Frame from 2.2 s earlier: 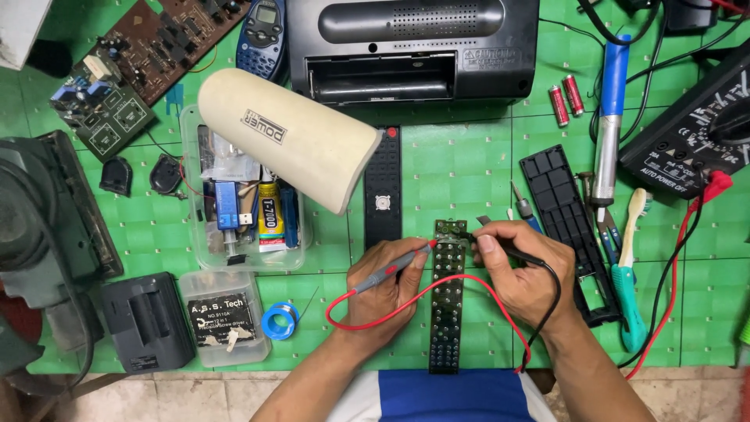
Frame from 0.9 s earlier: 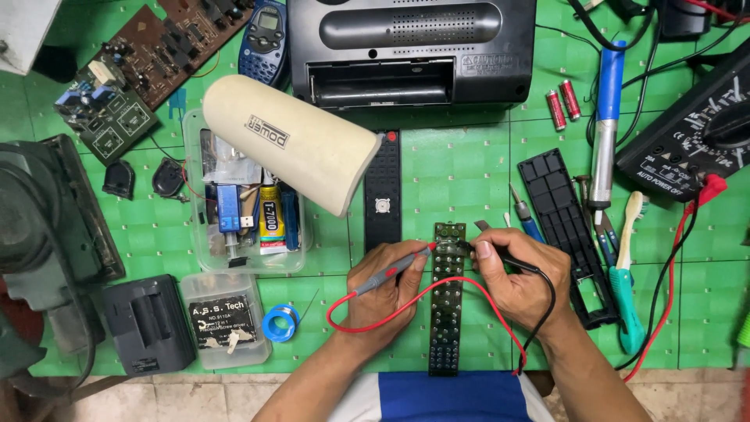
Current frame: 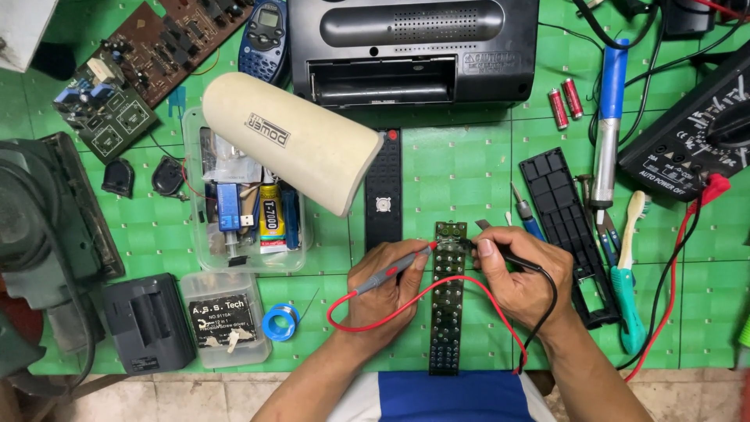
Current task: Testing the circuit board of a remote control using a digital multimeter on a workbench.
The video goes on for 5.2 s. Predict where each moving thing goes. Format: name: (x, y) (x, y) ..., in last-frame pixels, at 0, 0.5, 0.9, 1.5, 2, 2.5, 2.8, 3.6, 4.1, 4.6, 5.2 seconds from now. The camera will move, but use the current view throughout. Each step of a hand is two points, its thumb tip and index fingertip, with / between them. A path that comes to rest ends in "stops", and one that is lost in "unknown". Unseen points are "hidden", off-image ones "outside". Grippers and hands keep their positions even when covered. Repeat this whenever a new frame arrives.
black multimeter probe: (499, 254) (500, 254) (500, 254) (504, 256) (522, 259) (511, 255) (498, 254) (511, 256) stops
right hand: (485, 237)/(477, 244) (484, 237)/(478, 243) (484, 236)/(478, 242) (490, 241)/(483, 241) (505, 247)/(496, 244) (490, 241)/(485, 240) (482, 242)/(477, 240) (495, 242)/(489, 245) stops

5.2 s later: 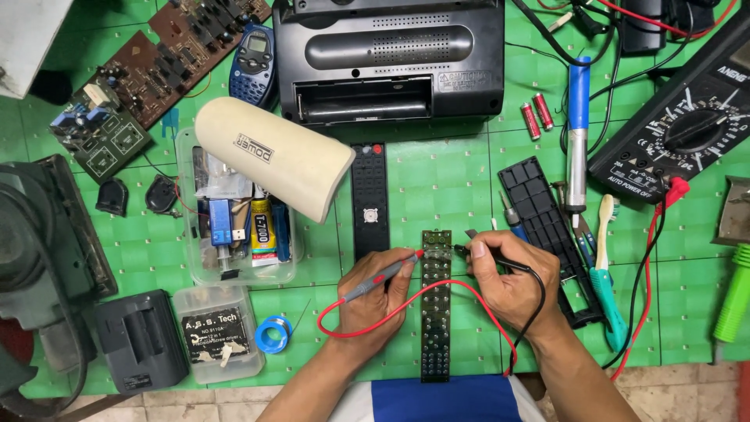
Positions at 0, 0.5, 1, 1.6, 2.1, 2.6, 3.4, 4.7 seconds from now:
red and grey multimeter probe: (381, 275) (381, 275) (381, 275) (380, 275) (382, 272) (381, 270) (380, 273) (356, 284)
black multimeter probe: (493, 259) (494, 259) (494, 260) (493, 262) (495, 253) (479, 255) stops
left hand: (411, 264)/(409, 253) (411, 264)/(409, 253) (409, 262)/(415, 253) (408, 263)/(414, 254) (406, 263)/(410, 256) (406, 262)/(411, 255) (402, 265)/(408, 256) (342, 289)/(360, 258)
right hand: (481, 244)/(474, 250) (481, 244)/(475, 251) (478, 240)/(472, 251) (477, 243)/(471, 253) (467, 255)/(459, 242) (448, 262)/(446, 256) (446, 258)/(444, 256) (453, 257)/(454, 255)

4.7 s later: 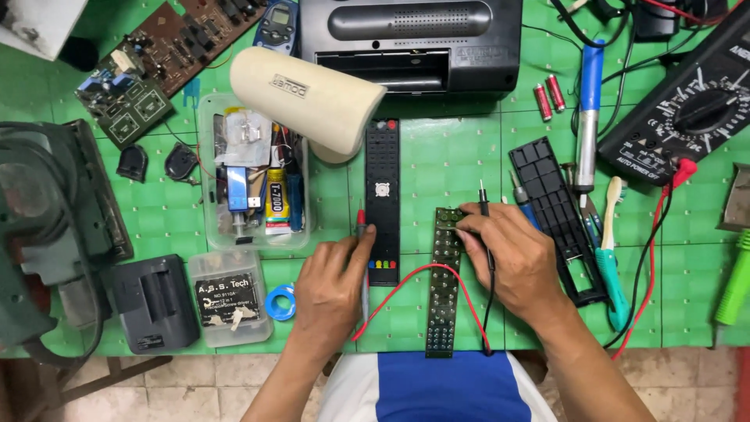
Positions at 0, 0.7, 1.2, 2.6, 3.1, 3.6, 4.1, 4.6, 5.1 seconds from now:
green remote control circuit board: (443, 282) (444, 281) (444, 286) (445, 229) (439, 220) (441, 215) stops
red and grey multimeter probe: (363, 258) (351, 243) (349, 235) stops
black multimeter probe: (486, 225) (493, 219) (495, 248) (548, 183) (520, 162) (501, 152) stops
left hand: (352, 257)/(370, 227) (351, 250)/(369, 228) (411, 242)/(419, 212) (458, 197)/(473, 189) (443, 183)/(463, 167) (423, 166)/(464, 165) (431, 165)/(469, 164) (438, 169)/(471, 181) (439, 167)/(471, 187)
right hand: (461, 228)/(462, 225) (461, 223)/(456, 221) (463, 226)/(459, 224) (481, 185)/(479, 166) (486, 196)/(484, 160) (487, 198)/(478, 159) (520, 171)/(507, 150) (468, 156)/(469, 142) (465, 153)/(466, 152)

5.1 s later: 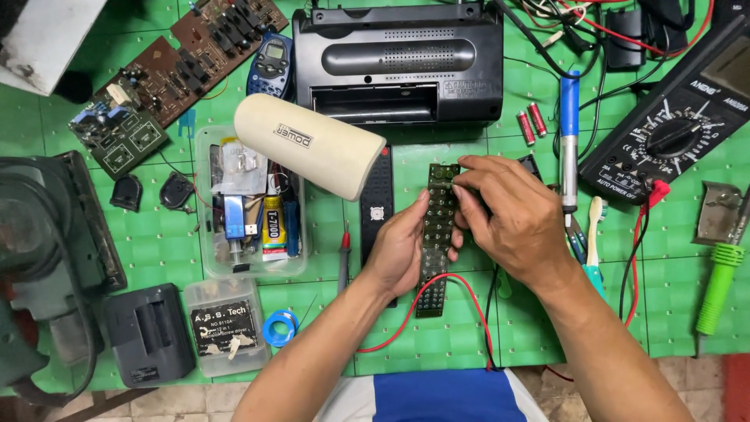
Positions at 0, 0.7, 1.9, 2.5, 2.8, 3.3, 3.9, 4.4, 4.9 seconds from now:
clear plastic button contact film: hidden (441, 202) (436, 213) (435, 217) (437, 222) (437, 228) (435, 239) (436, 243) (434, 247)
right hand: (455, 183)/(456, 182) (453, 200)/(456, 201) (440, 225)/(445, 220) (443, 229)/(444, 228) (448, 232)/(447, 232) (446, 237)/(445, 236) (442, 254)/(443, 253) (444, 258)/(444, 259) (443, 265)/(442, 266)

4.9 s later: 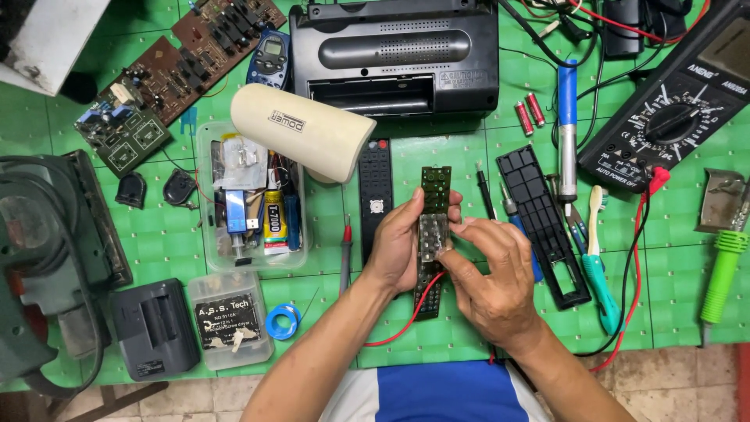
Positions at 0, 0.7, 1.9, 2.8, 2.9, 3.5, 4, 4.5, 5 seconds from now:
clear plastic button contact film: (432, 237) (432, 248) (432, 262) (435, 263) (434, 263) (434, 268) (434, 271) stops
right hand: (441, 254)/(440, 255) (454, 267)/(442, 265) (453, 286)/(440, 285) (459, 290)/(443, 289) (458, 291)/(441, 288) (456, 296)/(440, 293) (459, 299)/(441, 297) (457, 303)/(440, 300) (453, 308)/(444, 304)

